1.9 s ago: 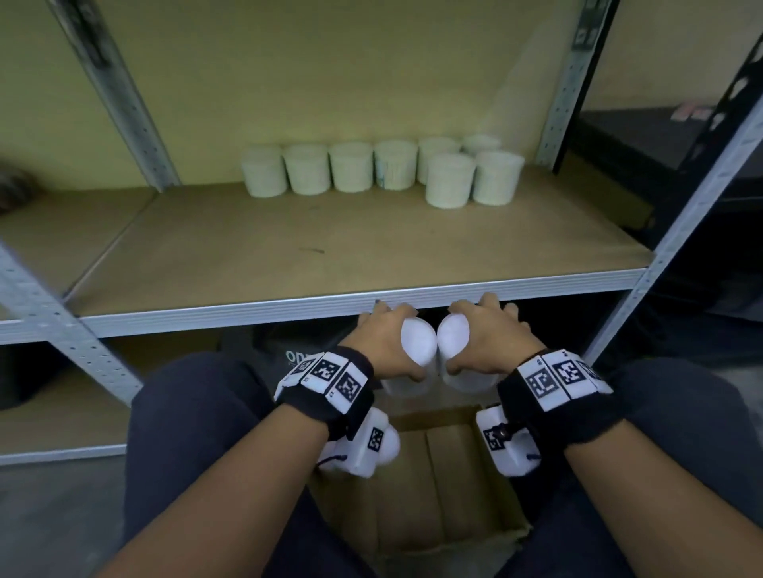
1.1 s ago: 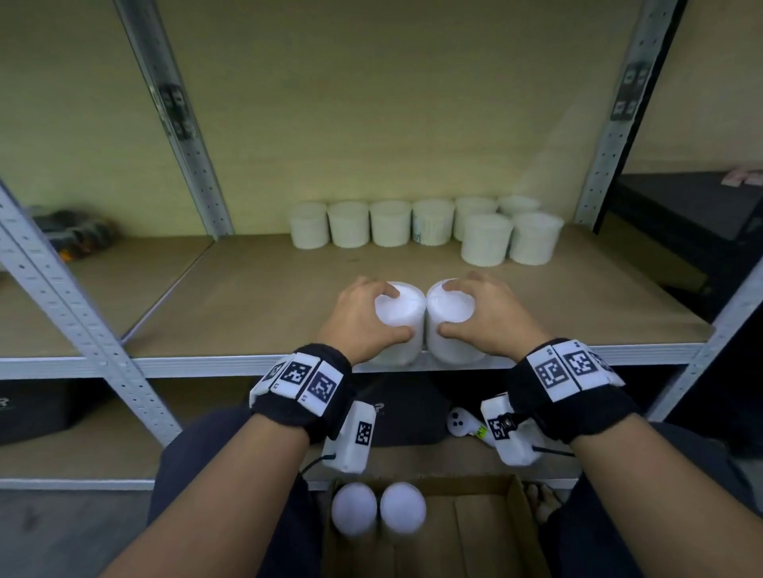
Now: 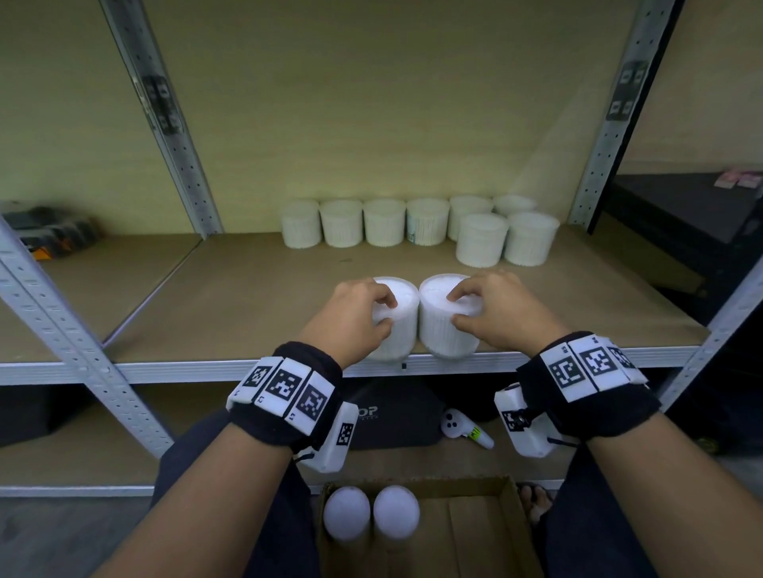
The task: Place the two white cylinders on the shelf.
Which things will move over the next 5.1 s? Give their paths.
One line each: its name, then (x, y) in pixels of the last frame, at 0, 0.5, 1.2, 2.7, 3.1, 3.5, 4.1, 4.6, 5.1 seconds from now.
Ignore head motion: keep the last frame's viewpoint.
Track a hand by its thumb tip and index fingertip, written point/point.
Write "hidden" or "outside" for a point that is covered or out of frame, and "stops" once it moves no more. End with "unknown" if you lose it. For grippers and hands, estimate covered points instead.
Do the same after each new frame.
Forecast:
white cylindrical tub: (393, 318) (392, 291) (393, 253) (390, 243) stops
white cylindrical tub: (448, 316) (440, 287) (433, 250) (436, 243) stops
white cylindrical tub: (347, 515) (347, 515) (347, 515) (347, 515) (347, 515) (355, 506) (359, 512) (362, 503) (365, 456)
white cylindrical tub: (396, 514) (396, 514) (396, 514) (396, 514) (396, 514) (386, 507) (387, 514) (389, 506) (394, 457)
left hand: (390, 314)/(395, 301) (389, 281)/(394, 270) (391, 239)/(393, 232) (360, 395)/(358, 380) (350, 472)/(350, 455) (353, 527)/(354, 481) (365, 514)/(363, 491) (369, 512)/(364, 479) (367, 490)/(363, 424)
right hand: (455, 315)/(449, 294) (444, 284)/(442, 267) (433, 241)/(434, 232) (390, 375)/(387, 359) (388, 462)/(386, 445) (387, 509)/(387, 483) (383, 535)/(383, 491) (383, 516)/(384, 484) (396, 489)/(388, 432)

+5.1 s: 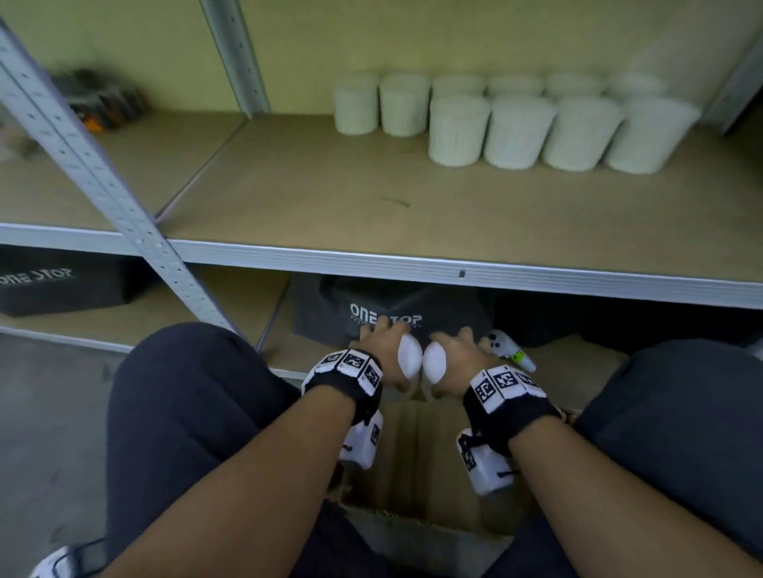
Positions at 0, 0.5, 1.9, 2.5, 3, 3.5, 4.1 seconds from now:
white cylindrical tub: (407, 360) (412, 311) (437, 199) (431, 191) (382, 161) (346, 130) (348, 116)
white cylindrical tub: (436, 365) (475, 320) (509, 203) (497, 195) (439, 163) (394, 130) (391, 117)
left hand: (407, 390)/(407, 330) (417, 335)/(430, 258) (460, 196)/(448, 168) (428, 189)/(433, 174) (377, 163)/(382, 151) (341, 132)/(347, 123) (342, 118)/(346, 112)
right hand: (435, 394)/(432, 341) (463, 347)/(456, 274) (502, 195)/(507, 169) (513, 196)/(500, 182) (454, 165)/(442, 155) (405, 131)/(397, 125) (400, 115)/(394, 110)

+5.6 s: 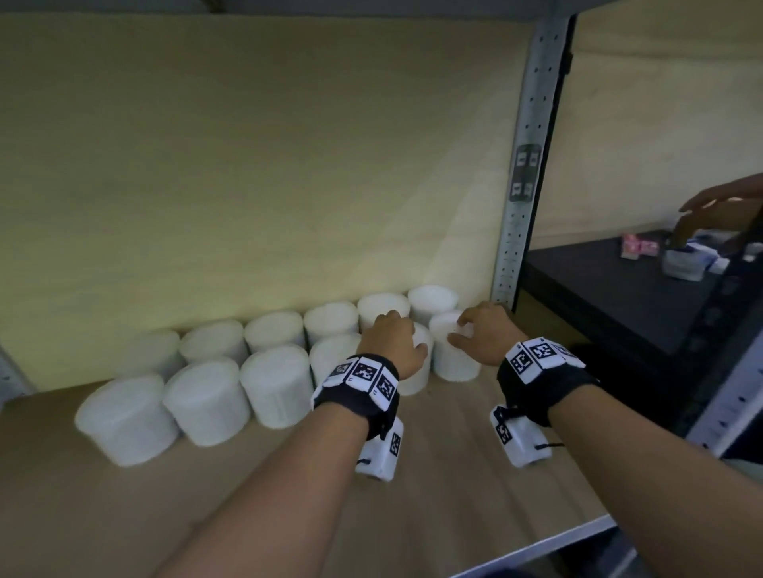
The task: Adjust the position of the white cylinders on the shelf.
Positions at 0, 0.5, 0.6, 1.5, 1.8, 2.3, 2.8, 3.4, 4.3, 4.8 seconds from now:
left hand: (425, 340)/(410, 326) (423, 342)/(411, 328) (423, 342)/(411, 328) (422, 343)/(411, 328) (422, 342)/(411, 329) (422, 342)/(411, 329) (423, 343)/(412, 329) (423, 343)/(412, 328) (422, 343)/(411, 328) (411, 348)/(416, 332)
right hand: (448, 332)/(462, 323) (450, 338)/(459, 324) (453, 339)/(457, 325) (451, 336)/(460, 319) (467, 336)/(445, 326) (447, 335)/(462, 318) (463, 329)/(467, 312) (468, 334)/(451, 318) (455, 338)/(452, 314) (454, 337)/(453, 314)

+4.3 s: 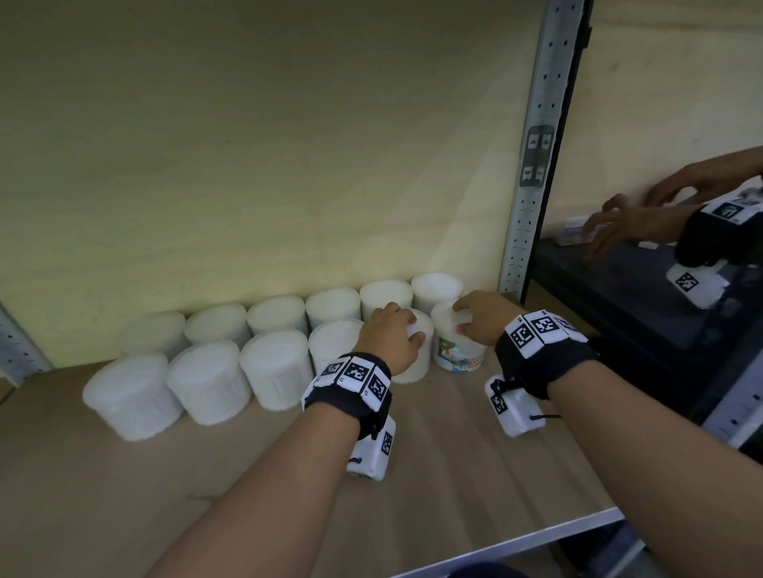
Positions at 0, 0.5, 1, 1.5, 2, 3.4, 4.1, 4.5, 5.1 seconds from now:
white cylindrical tub: (412, 348) (410, 349) (411, 348) (410, 349) (413, 350) (413, 350) (440, 404) (471, 468) (482, 492)
white cylindrical tub: (458, 338) (456, 338) (456, 339) (456, 339) (455, 338) (457, 338) (488, 377) (517, 415) (523, 423)
left hand: (421, 331)/(412, 316) (410, 335)/(416, 320) (418, 322)/(401, 310) (412, 331)/(408, 313) (424, 331)/(405, 318) (417, 332)/(408, 317) (452, 383)/(433, 361) (483, 440)/(465, 409) (496, 464)/(471, 431)
right hand: (456, 327)/(455, 302) (455, 325)/(456, 303) (455, 325)/(455, 301) (455, 324)/(456, 300) (454, 325)/(457, 304) (450, 326)/(462, 305) (487, 374)/(496, 346) (525, 430)/(531, 394) (539, 450)/(543, 410)

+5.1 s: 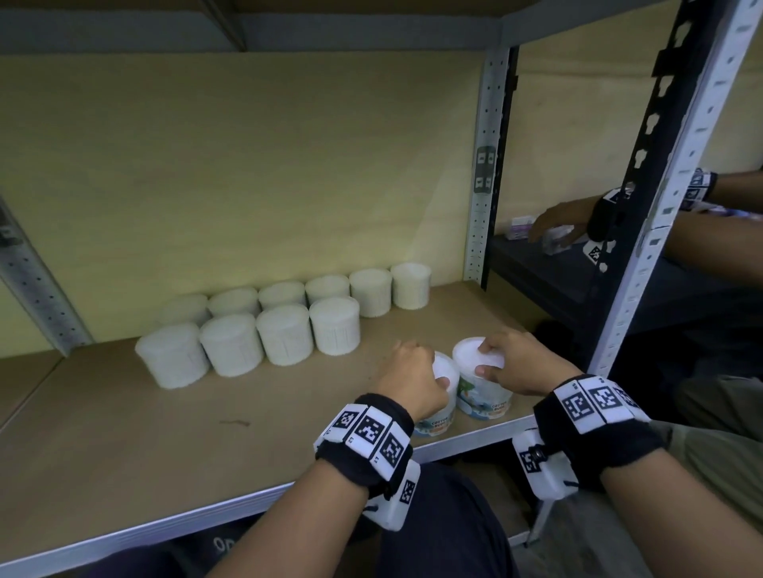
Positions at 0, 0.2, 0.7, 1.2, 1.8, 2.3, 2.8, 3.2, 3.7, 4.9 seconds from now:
white cylindrical tub: (435, 396) (431, 395) (403, 397) stops
white cylindrical tub: (482, 379) (484, 379) (513, 353) stops
left hand: (444, 374)/(429, 358) (441, 368)/(426, 352) (321, 343)/(316, 329) (282, 317)/(277, 305) (291, 318)/(282, 307) stops
right hand: (475, 368)/(481, 346) (472, 362)/(480, 348) (358, 326)/(363, 320) (311, 306)/(331, 296) (315, 314)/(338, 299) (334, 315)/(325, 298) (318, 313)/(337, 301) (335, 308)/(323, 299) (323, 317)/(332, 296) (334, 311)/(328, 298)

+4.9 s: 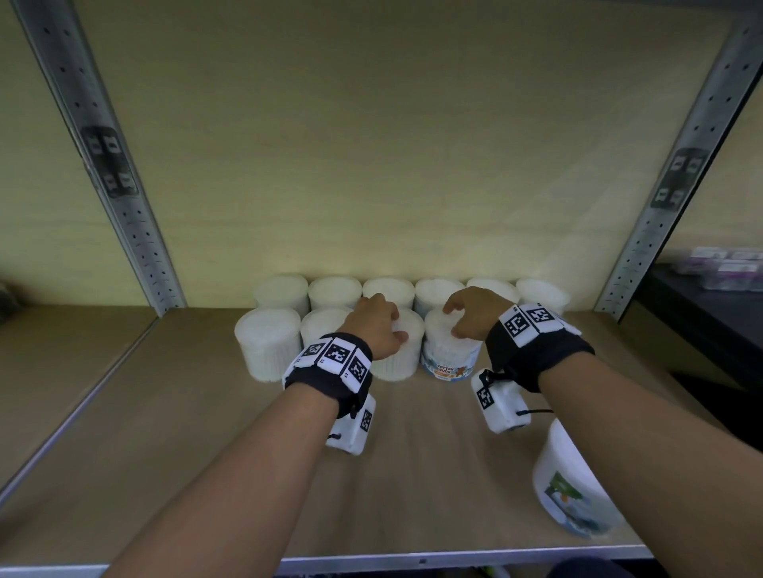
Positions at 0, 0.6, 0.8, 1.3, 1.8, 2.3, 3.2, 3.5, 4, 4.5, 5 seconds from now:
white cylindrical tub: (398, 347) (398, 347) (398, 347) (398, 347) (399, 347) (399, 348) (398, 347) (398, 347) (400, 355) (396, 420) (410, 484)
white cylindrical tub: (451, 346) (449, 346) (450, 347) (450, 346) (450, 346) (449, 346) (449, 346) (449, 346) (452, 356) (463, 419) (489, 479)
left hand: (407, 330)/(394, 312) (406, 331)/(393, 312) (406, 332)/(394, 313) (382, 330)/(406, 310) (413, 333)/(401, 311) (400, 329)/(402, 310) (408, 332)/(402, 310) (407, 333)/(400, 311) (410, 345)/(401, 322) (410, 410)/(401, 377) (429, 469)/(416, 429)
right hand: (457, 330)/(447, 311) (454, 336)/(447, 307) (452, 336)/(446, 308) (453, 337)/(447, 307) (451, 335)/(447, 305) (452, 334)/(447, 306) (451, 335)/(447, 307) (453, 336)/(447, 306) (453, 349)/(458, 328) (461, 408)/(460, 366) (488, 470)/(481, 415)

